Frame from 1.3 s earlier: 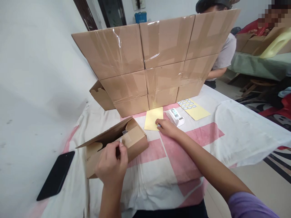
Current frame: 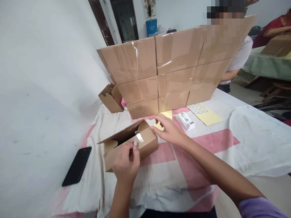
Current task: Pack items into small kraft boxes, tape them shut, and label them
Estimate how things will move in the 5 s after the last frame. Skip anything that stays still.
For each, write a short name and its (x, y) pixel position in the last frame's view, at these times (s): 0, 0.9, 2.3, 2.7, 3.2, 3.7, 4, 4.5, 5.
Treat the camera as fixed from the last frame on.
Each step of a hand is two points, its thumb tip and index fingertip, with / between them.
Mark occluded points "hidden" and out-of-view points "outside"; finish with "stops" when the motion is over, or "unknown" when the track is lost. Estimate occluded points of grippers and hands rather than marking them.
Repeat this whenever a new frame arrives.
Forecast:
small kraft box with tape strip: (129, 144) (138, 147) (138, 144) (137, 150) (132, 155) (131, 156) stops
small blue-bordered label sticker: (135, 144) (128, 135) (126, 135) (124, 132) (125, 131) hidden hidden hidden hidden
short strip of clear tape: (140, 137) (140, 137) (140, 137) (140, 137) (139, 145) (137, 152) (137, 152) (137, 150) (137, 152)
left hand: (133, 146)/(135, 145) (127, 138)/(127, 140) (126, 136)/(125, 140) (123, 133)/(122, 140) (125, 134)/(125, 137) stops
right hand: (152, 126)/(148, 121) (142, 127)/(146, 133) (145, 134)/(146, 132) (147, 149)/(154, 149) (147, 156)/(154, 154) (141, 148)/(151, 151) (142, 150)/(153, 153) (141, 147)/(152, 150) (142, 151)/(144, 154)

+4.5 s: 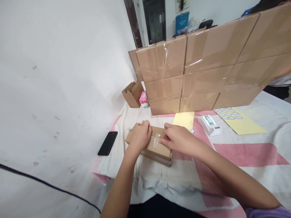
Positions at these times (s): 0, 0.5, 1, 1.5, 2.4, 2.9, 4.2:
small kraft box with tape strip: (150, 144) (149, 144) (150, 145) (150, 148) (153, 152) (152, 148) (163, 141)
small blue-bordered label sticker: hidden hidden (144, 125) (146, 126) (141, 134) (159, 177) (179, 149)
left hand: (150, 126)/(150, 129) (148, 127)/(148, 129) (143, 125)/(142, 130) (145, 127)/(145, 132) (138, 137)/(139, 140) (153, 176)/(156, 179) (158, 162)/(158, 159)
right hand: (160, 139)/(170, 144) (161, 142)/(163, 146) (166, 144)/(159, 137) (164, 145)/(158, 137) (161, 143)/(157, 137) (161, 187)/(156, 178) (180, 146)/(180, 151)

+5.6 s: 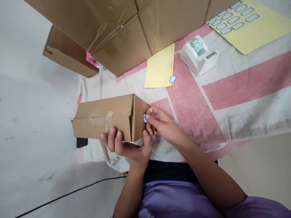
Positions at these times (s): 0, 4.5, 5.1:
small kraft box with tape strip: (111, 119) (113, 116) (55, 142)
left hand: (143, 130)/(120, 131) (146, 129)/(126, 126) (96, 126)/(71, 115)
right hand: (143, 115)/(149, 117) (153, 127)/(145, 130) (126, 106)/(103, 98)

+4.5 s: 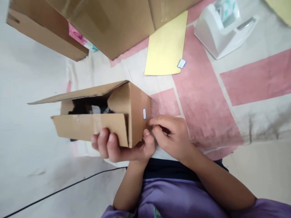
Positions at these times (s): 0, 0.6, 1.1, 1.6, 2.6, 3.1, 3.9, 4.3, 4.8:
small kraft box with tape strip: (101, 115) (67, 133) (75, 125) (70, 128) (75, 125) (76, 124) (75, 126) (78, 125) (80, 125)
short strip of clear tape: (97, 119) hidden hidden (96, 119) (108, 126) (108, 132) (99, 111) (101, 111) (105, 107)
left hand: (146, 127)/(121, 125) (78, 128)/(32, 115) (83, 114)/(81, 111) (82, 130)/(76, 141) (97, 137)/(94, 152) (95, 149)/(93, 169) (88, 123)/(59, 109) (99, 126)/(67, 108) (102, 120)/(69, 82)
right hand: (155, 126)/(146, 129) (119, 101)/(80, 89) (130, 102)/(96, 105) (113, 150)/(91, 105) (120, 127)/(96, 106) (120, 127)/(97, 106) (121, 126)/(97, 106) (121, 128)/(96, 107) (123, 128)/(96, 107)

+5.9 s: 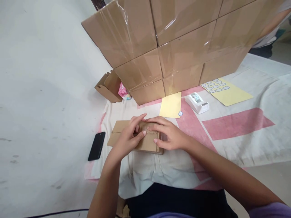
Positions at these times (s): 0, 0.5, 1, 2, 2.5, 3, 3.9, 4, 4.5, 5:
small kraft box with tape strip: (136, 137) (135, 139) (135, 140) (180, 147) outside (261, 51) hidden hidden hidden hidden
small kraft box with notched flaps: (109, 87) (109, 87) (109, 87) (109, 87) (109, 87) (109, 87) (106, 85) (105, 86) (99, 102) (131, 133)
pink and white soft packet: (124, 92) (124, 92) (124, 92) (124, 92) (124, 92) (124, 92) (122, 87) (122, 88) (127, 110) (184, 126)
left hand: (145, 131)/(147, 114) (145, 130)/(145, 112) (144, 125)/(144, 111) (127, 133)/(126, 123) (137, 129)/(135, 130) (133, 129)/(132, 128) (120, 94)/(103, 95) (120, 95)/(103, 95) (117, 117)/(94, 112) (134, 151)/(116, 133)
right hand: (155, 140)/(147, 132) (154, 139)/(147, 132) (155, 138)/(148, 133) (223, 181)/(220, 137) outside (258, 51)/outside (122, 94)/(122, 91) (122, 95)/(122, 93) (130, 110)/(132, 113) (210, 139)/(208, 145)

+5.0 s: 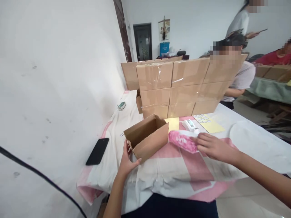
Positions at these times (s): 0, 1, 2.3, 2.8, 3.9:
small kraft box with notched flaps: (146, 138) (150, 141) (157, 151) (157, 153) (157, 149)
pink and white soft packet: (184, 140) (190, 153) (144, 127) (145, 139) (147, 150)
left hand: (141, 158)/(126, 139) (141, 161)/(128, 140) (142, 166)/(134, 142) stops
right hand: (202, 148)/(201, 154) (186, 147)/(188, 140) (149, 126)/(151, 116) (159, 144)/(150, 134) (156, 145)/(148, 148)

